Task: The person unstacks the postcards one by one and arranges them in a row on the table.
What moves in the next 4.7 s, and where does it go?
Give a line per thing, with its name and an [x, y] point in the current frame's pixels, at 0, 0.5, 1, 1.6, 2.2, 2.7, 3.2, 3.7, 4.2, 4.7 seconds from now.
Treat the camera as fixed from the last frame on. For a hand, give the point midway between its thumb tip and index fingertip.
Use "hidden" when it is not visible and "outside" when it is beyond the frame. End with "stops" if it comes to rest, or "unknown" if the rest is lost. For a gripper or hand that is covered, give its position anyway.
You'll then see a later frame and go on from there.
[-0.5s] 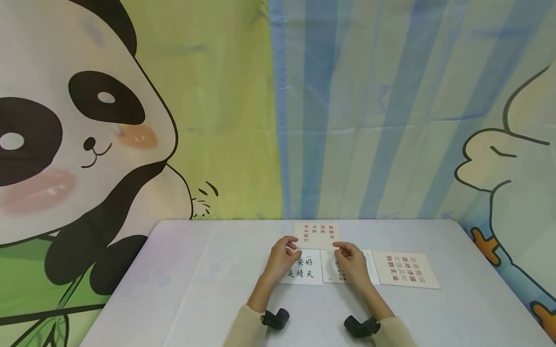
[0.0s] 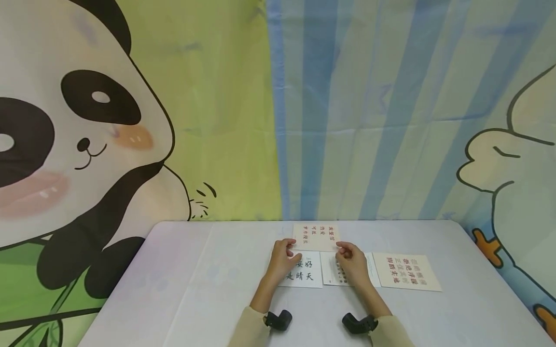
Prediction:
cream postcard with small red Chinese characters: [316, 237] [317, 236] [317, 237] [315, 236] [315, 236] [314, 236] [315, 235] [315, 235] [313, 237] [307, 244]
left hand: [296, 251] [295, 251] [295, 251] [292, 249] [292, 247] [291, 247] [291, 245] [289, 244] [286, 247] [279, 253]

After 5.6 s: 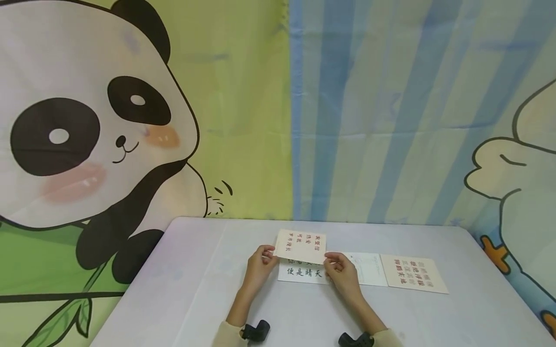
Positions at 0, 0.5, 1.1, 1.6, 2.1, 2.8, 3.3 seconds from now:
cream postcard with small red Chinese characters: [301, 247] [292, 249] [278, 251] [270, 253] [260, 256] [254, 262] [254, 263]
left hand: [273, 255] [264, 257] [250, 261] [241, 263] [232, 265] [227, 271] [227, 272]
right hand: [323, 261] [314, 263] [300, 266] [292, 268] [281, 270] [274, 274] [274, 277]

